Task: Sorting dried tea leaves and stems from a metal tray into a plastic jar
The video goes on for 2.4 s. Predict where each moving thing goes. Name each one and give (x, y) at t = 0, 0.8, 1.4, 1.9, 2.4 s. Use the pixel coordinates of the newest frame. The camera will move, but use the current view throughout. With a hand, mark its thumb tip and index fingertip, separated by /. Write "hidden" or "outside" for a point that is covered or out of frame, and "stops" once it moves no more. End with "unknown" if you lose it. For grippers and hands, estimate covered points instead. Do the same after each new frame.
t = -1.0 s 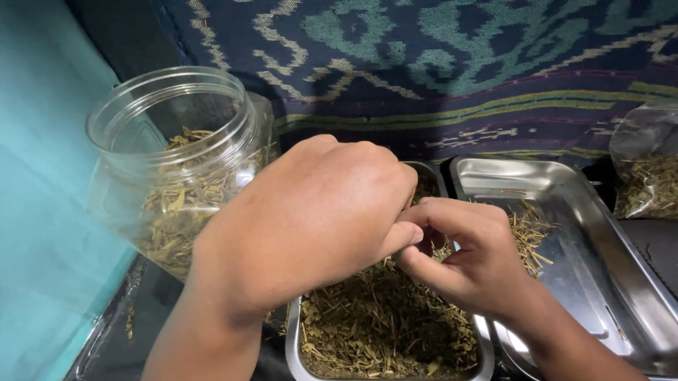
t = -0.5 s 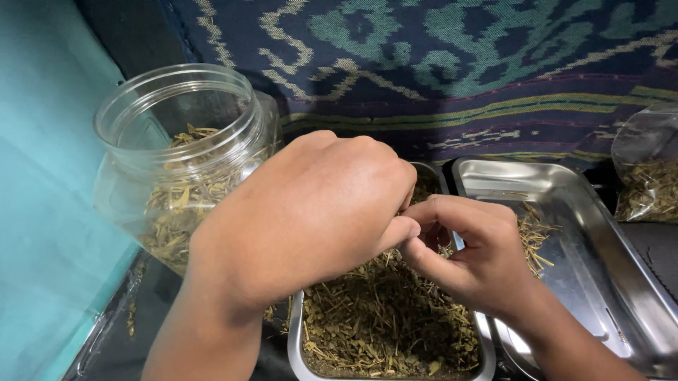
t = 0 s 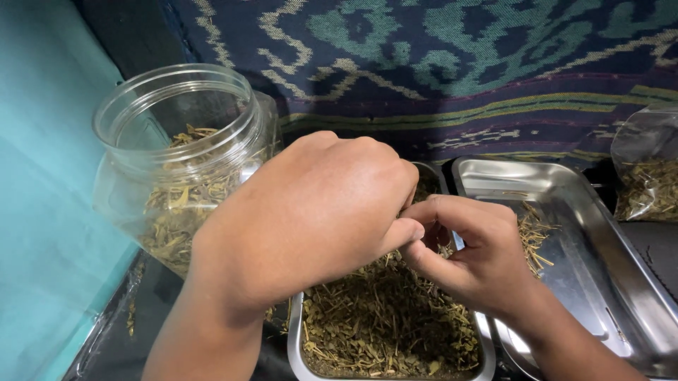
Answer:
small dried tea stem: hidden hidden (409, 224) (399, 211) (399, 215)
right hand: (405, 234)/(404, 237) (406, 235)/(407, 234) (410, 222)/(408, 221) stops

